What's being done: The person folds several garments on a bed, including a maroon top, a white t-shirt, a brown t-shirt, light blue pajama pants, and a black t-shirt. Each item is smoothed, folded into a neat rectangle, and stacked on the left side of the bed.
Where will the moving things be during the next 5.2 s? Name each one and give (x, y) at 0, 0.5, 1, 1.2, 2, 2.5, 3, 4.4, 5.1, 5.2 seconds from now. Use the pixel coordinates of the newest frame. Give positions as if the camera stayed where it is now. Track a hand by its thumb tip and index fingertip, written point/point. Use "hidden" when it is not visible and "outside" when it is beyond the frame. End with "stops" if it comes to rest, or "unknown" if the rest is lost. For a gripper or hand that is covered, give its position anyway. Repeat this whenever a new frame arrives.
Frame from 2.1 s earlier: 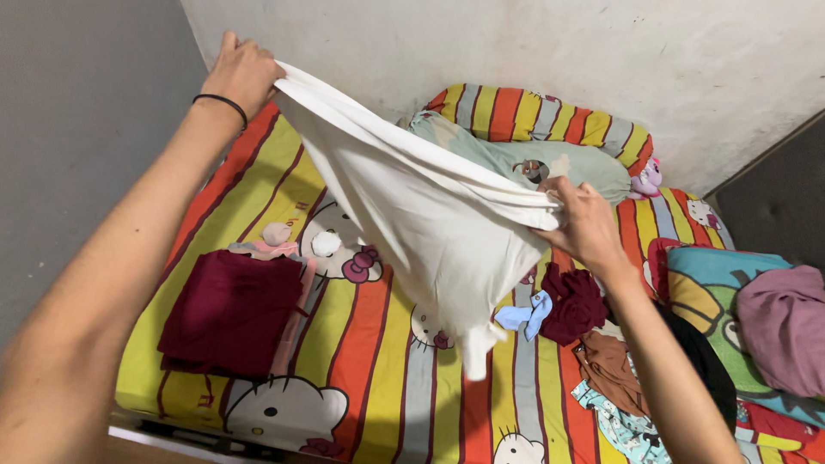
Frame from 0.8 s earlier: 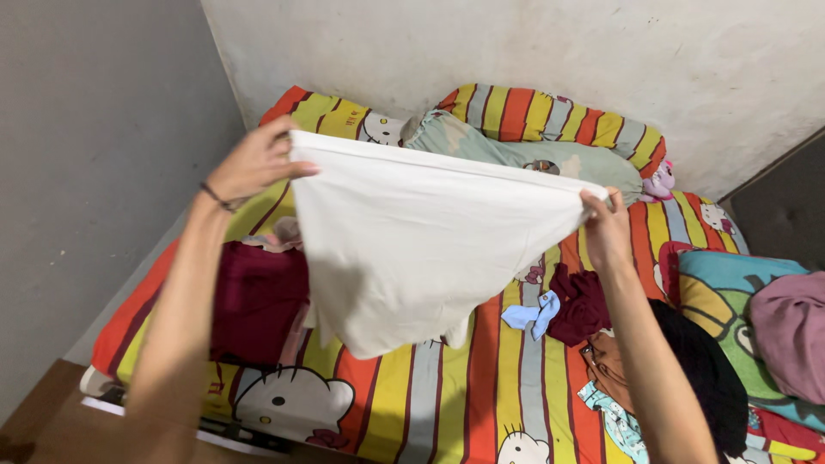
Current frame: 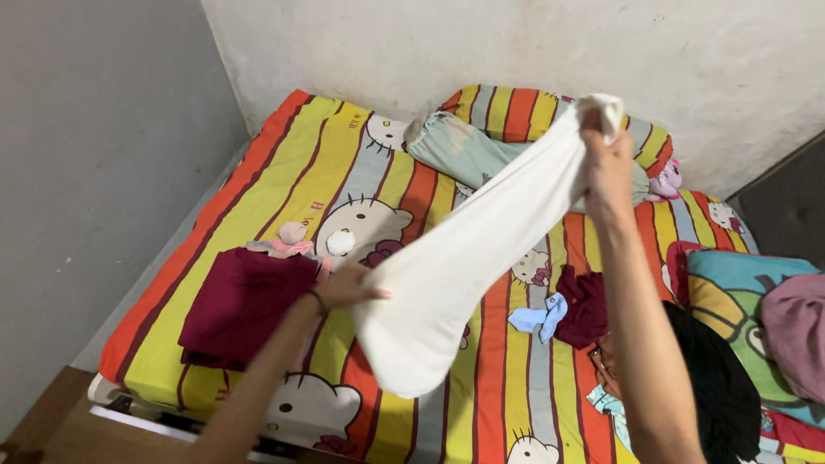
white t-shirt with floral logo: (477, 251) (438, 297) (453, 311) (431, 309) (424, 287) (450, 206) (432, 324) (421, 316) (426, 345) (427, 345)
left hand: (387, 298)/(374, 285) (244, 260)/(256, 261) (332, 180)/(335, 175) (347, 217)/(343, 202) (331, 270)/(334, 278) (310, 186)/(313, 191) (328, 356)/(309, 349) (315, 339)/(309, 338) (340, 340)/(327, 334) (338, 338)/(327, 335)
right hand: (584, 136)/(582, 123) (619, 278)/(605, 277) (585, 250)/(583, 257) (555, 269)/(571, 264) (550, 302)/(540, 316) (608, 235)/(619, 233) (525, 369)/(524, 366) (525, 380)/(522, 385) (528, 384)/(529, 391) (531, 381)/(530, 390)

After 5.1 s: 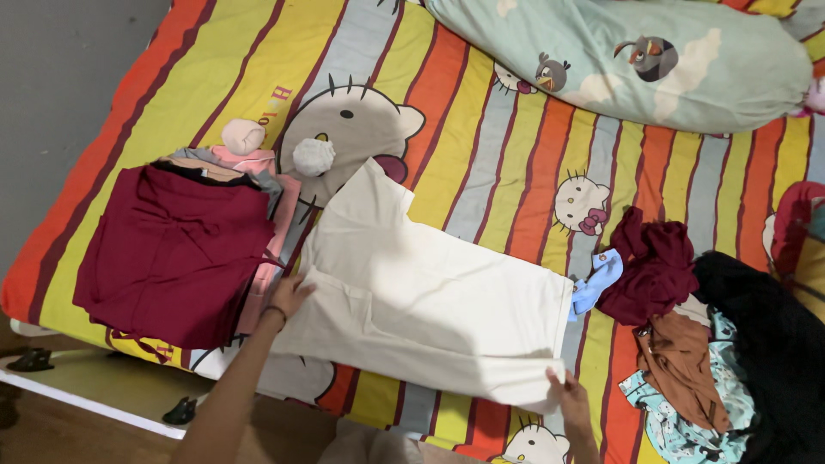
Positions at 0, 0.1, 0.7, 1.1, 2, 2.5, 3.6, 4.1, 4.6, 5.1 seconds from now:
white t-shirt with floral logo: (425, 299) (427, 298) (425, 297) (424, 297) (426, 290) (426, 293) (434, 288) (429, 324) (428, 321) (430, 317)
left hand: (318, 282)/(305, 270) (317, 278)/(306, 269) (289, 321)/(275, 316) (277, 323)/(269, 317) (326, 262)/(328, 255) (310, 300)/(297, 288) (375, 170)/(362, 155) (313, 283)/(320, 275) (318, 244)/(305, 232) (315, 230)/(305, 214)
right hand: (547, 366)/(546, 366) (553, 363)/(548, 365) (536, 393)/(536, 391) (535, 397)/(542, 402) (376, 286)/(377, 284) (374, 305)/(386, 300) (557, 280)/(570, 269) (561, 364)/(551, 348) (561, 326)/(565, 332) (569, 317)/(579, 318)

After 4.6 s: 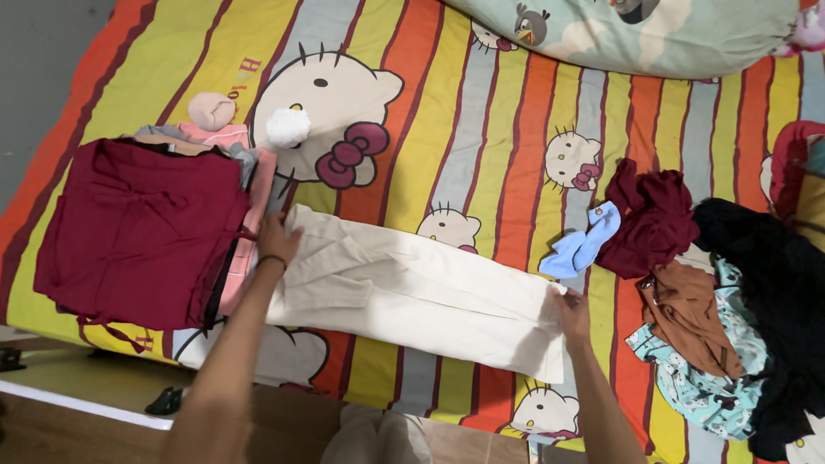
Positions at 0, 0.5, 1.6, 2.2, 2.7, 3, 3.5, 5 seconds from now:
white t-shirt with floral logo: (419, 296) (420, 291) (415, 293) (414, 282) (412, 283) (409, 284) (403, 279) (422, 241)
left hand: (300, 228)/(285, 217) (295, 214)/(283, 198) (302, 260)/(292, 250) (310, 278)/(310, 269) (310, 216)/(303, 200) (317, 240)/(311, 216) (376, 274)/(376, 260) (350, 235)/(387, 236)
right hand: (554, 289)/(559, 295) (561, 279)/(572, 280) (399, 272)/(403, 260) (357, 284)/(360, 273) (366, 244)/(374, 245) (501, 281)/(529, 290) (501, 287)/(516, 282) (406, 309)/(374, 290)

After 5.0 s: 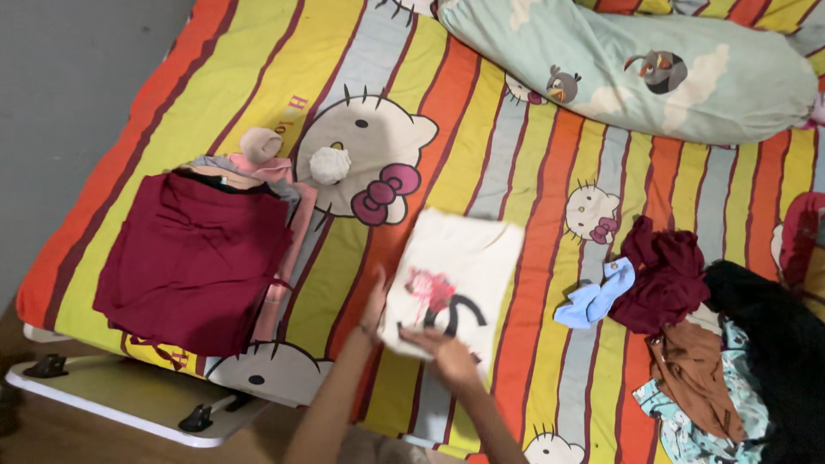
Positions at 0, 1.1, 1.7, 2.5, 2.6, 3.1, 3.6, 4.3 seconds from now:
white t-shirt with floral logo: (451, 290) (299, 298) (81, 271) (104, 251) (116, 251) (130, 328) stops
brown printed t-shirt: (693, 378) (693, 378) (693, 378) (693, 378) (693, 378) (693, 378) (693, 378) (796, 390)
left hand: (379, 275)/(413, 278) (285, 225)/(298, 213) (121, 284)/(125, 288) (182, 293)/(152, 273) (175, 295)/(146, 274) (344, 300)/(339, 271) (611, 352)/(620, 341) (697, 396)/(705, 359)
right hand: (433, 356)/(403, 335) (367, 265)/(368, 245) (180, 300)/(232, 254) (172, 344)/(173, 287) (170, 337)/(172, 285) (410, 335)/(422, 298) (702, 398)/(763, 392) (818, 413)/(824, 410)

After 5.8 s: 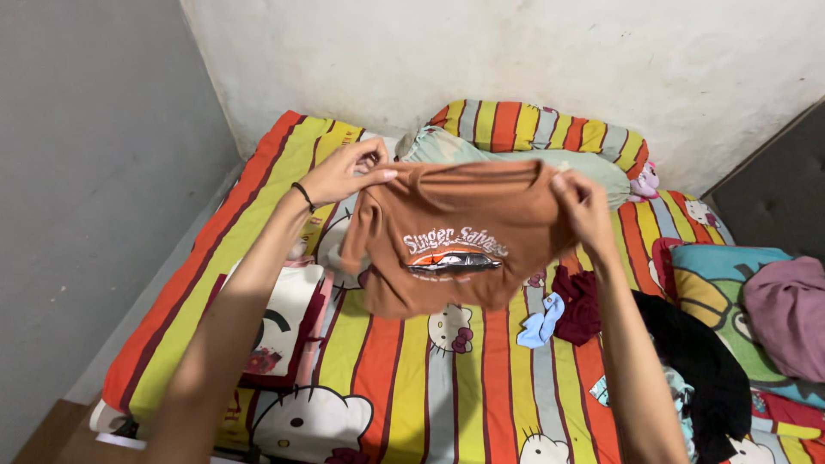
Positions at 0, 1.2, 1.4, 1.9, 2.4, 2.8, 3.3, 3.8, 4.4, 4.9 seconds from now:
brown printed t-shirt: (458, 238) (477, 293) (443, 280) (459, 262) (441, 258) (441, 254) (457, 262) (431, 252) (416, 250) (433, 232)
left hand: (391, 179)/(376, 176) (504, 256)/(477, 249) (501, 243)/(489, 244) (449, 170)/(457, 165) (418, 171)/(421, 153) (407, 176)/(407, 175) (387, 166)/(396, 167) (374, 168)/(377, 169) (383, 191)/(379, 192) (380, 162)/(380, 161)
right hand: (549, 178)/(548, 191) (522, 259)/(519, 241) (530, 223)/(528, 228) (488, 273)/(481, 273) (517, 260)/(510, 253) (522, 254)/(529, 253) (540, 235)/(551, 240) (501, 219)/(512, 222) (507, 240)/(529, 248) (500, 198)/(500, 197)

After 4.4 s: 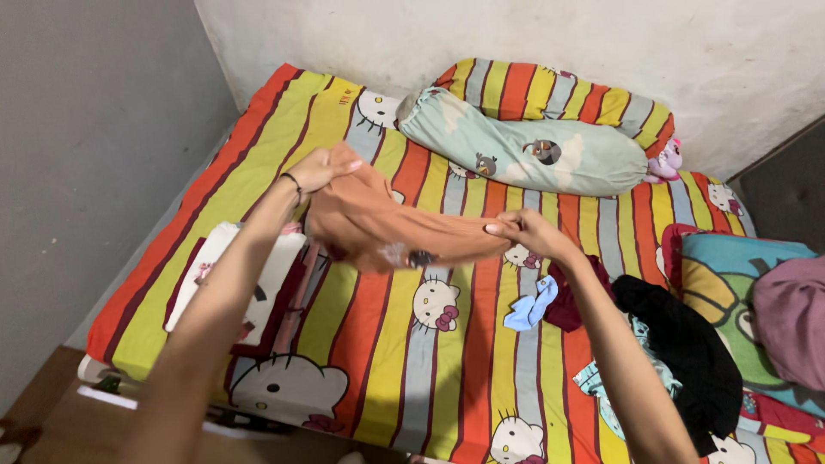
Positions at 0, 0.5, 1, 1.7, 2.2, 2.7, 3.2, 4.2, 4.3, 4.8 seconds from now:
brown printed t-shirt: (393, 229) (416, 206) (397, 255) (400, 303) (407, 284) (403, 298) (405, 311) (405, 325) (404, 325) (403, 313)
left hand: (357, 164)/(355, 165) (359, 130)/(361, 129) (348, 291)/(353, 295) (332, 374)/(339, 377) (358, 287)/(354, 281) (336, 337)/(329, 333) (360, 285)/(354, 290) (362, 286)/(350, 290) (364, 279)/(352, 282) (348, 288)/(340, 286)
right hand: (488, 227)/(511, 237) (488, 178)/(490, 177) (464, 286)/(445, 289) (444, 373)/(437, 366) (456, 319)/(454, 321) (455, 337)/(461, 339) (472, 298)/(476, 301) (464, 310)/(469, 316) (464, 305)/(468, 312) (455, 303)/(465, 299)

